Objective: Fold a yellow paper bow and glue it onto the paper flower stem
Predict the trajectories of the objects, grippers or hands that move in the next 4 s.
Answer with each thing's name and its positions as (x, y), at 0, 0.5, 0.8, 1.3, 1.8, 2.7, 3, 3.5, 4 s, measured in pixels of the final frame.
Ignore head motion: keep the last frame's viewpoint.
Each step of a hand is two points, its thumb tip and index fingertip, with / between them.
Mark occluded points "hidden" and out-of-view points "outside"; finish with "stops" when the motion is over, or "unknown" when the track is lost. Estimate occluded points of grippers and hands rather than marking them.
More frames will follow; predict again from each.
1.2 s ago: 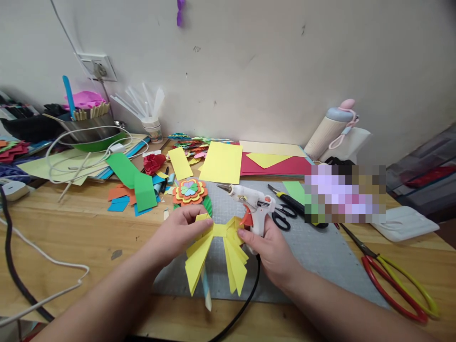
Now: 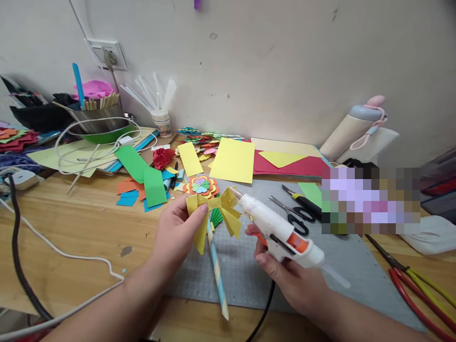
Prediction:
white hot glue gun: (278, 233) (264, 237) (263, 238) (263, 242) (263, 241) (263, 237) (265, 237) (264, 237) (263, 234)
right hand: (257, 253)/(248, 232) (251, 258)/(246, 246) (249, 258)/(247, 251) (252, 260)/(245, 248) (252, 259)/(246, 257) (251, 254)/(245, 253) (252, 252)/(249, 253) (251, 253)/(247, 250) (251, 252)/(246, 240)

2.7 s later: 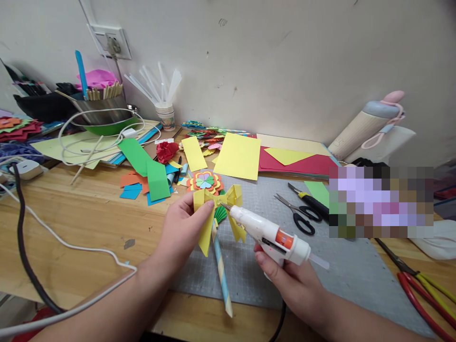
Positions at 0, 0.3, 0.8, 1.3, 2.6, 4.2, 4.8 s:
yellow paper bow: (217, 207) (219, 207) (219, 207) (216, 207) (219, 203) (260, 271) (311, 267)
white hot glue gun: (269, 236) (272, 235) (271, 235) (269, 232) (268, 206) (277, 207) (277, 207)
paper flower with striped stem: (208, 192) (208, 192) (208, 192) (208, 192) (208, 192) (214, 197) (272, 129)
left hand: (218, 201)/(217, 195) (219, 202)/(217, 200) (219, 201)/(217, 196) (217, 204)/(217, 200) (216, 196)/(214, 197) (226, 242)/(214, 244) (254, 202)/(249, 206)
right hand: (256, 252)/(250, 250) (258, 250)/(254, 251) (256, 251)/(251, 248) (257, 250)/(251, 237) (268, 209)/(278, 235) (297, 270)/(299, 281) (361, 285)/(391, 317)

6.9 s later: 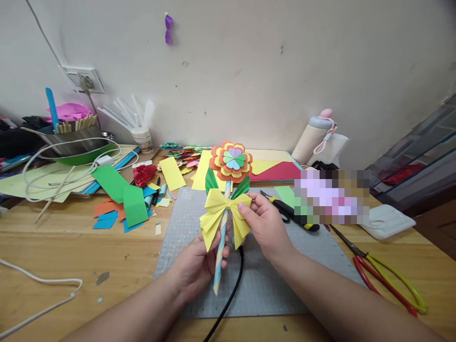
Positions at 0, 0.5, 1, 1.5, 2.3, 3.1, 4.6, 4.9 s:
yellow paper bow: (226, 213) (227, 213) (227, 212) (219, 209) (219, 210) (209, 201) (218, 198) (211, 202)
paper flower with striped stem: (229, 176) (231, 175) (232, 175) (226, 172) (226, 172) (203, 160) (215, 157) (204, 160)
left hand: (223, 232)/(230, 228) (226, 234)/(231, 229) (226, 235)/(231, 230) (224, 232)/(227, 228) (226, 234)/(228, 229) (216, 223)/(218, 219) (211, 189)/(200, 182) (214, 193)/(209, 192)
right hand: (238, 202)/(239, 199) (238, 202)/(241, 199) (239, 201)/(243, 197) (238, 220)/(227, 202) (236, 219)/(225, 202) (208, 250)/(205, 252) (214, 243)/(211, 242) (210, 249)/(208, 248)

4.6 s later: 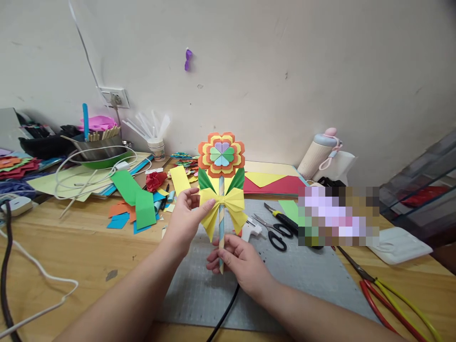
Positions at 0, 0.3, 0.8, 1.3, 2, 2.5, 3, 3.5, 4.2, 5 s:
paper flower with striped stem: (222, 169) (212, 171) (212, 172) (213, 173) (212, 172) (213, 173) (211, 174) stops
left hand: (216, 198)/(207, 191) (219, 202)/(215, 201) (218, 203)/(213, 203) (219, 205)/(214, 205) (219, 205)/(215, 206) (218, 204)/(216, 200) (218, 205)/(216, 201) (218, 205)/(216, 203) stops
right hand: (216, 248)/(214, 248) (213, 254)/(210, 254) (211, 255)/(210, 255) stops

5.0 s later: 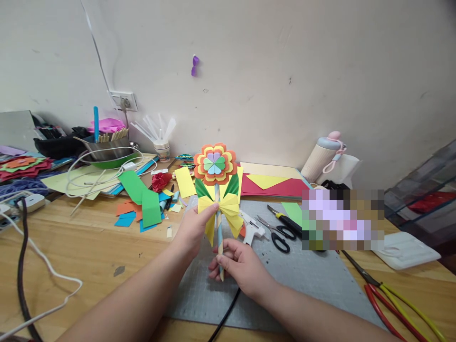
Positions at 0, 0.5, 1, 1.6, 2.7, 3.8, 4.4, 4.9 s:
yellow paper bow: (220, 211) (221, 210) (226, 208) (229, 203) (213, 217) (269, 183) stops
white hot glue gun: (252, 229) (252, 229) (252, 229) (252, 229) (252, 229) (249, 226) (216, 239) (154, 236)
paper flower with striped stem: (216, 178) (217, 177) (227, 173) (228, 170) (212, 189) (264, 171) stops
left hand: (220, 203)/(223, 204) (219, 202)/(219, 203) (213, 201)/(209, 200) (194, 187)/(216, 192) (215, 271)/(212, 275) (244, 243)/(235, 239) (208, 269)/(201, 273) unknown
right hand: (214, 255)/(214, 254) (216, 253)/(216, 253) (219, 248)/(219, 249) (224, 239)/(221, 238) (215, 262)/(213, 275) (273, 200)/(272, 205) (284, 217)/(282, 221) (281, 265)/(274, 260)

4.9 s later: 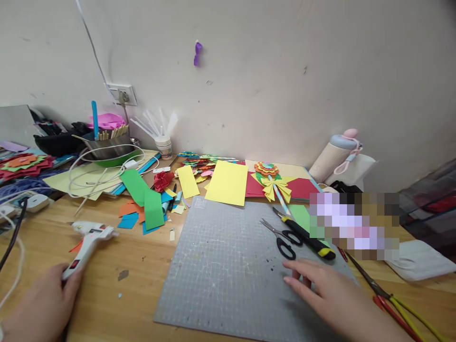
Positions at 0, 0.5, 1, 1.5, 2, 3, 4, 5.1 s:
white hot glue gun: (156, 241) (86, 238) stops
large yellow paper sheet: (228, 182) (228, 182) (228, 182) (228, 178) (249, 166) (207, 204) stops
right hand: (287, 275)/(280, 268) (300, 272)/(290, 254) (267, 265)/(253, 237) (246, 185)/(242, 185) (268, 168)/(268, 165) (237, 190)/(238, 184) (232, 190)/(232, 186) (238, 178)/(240, 175)

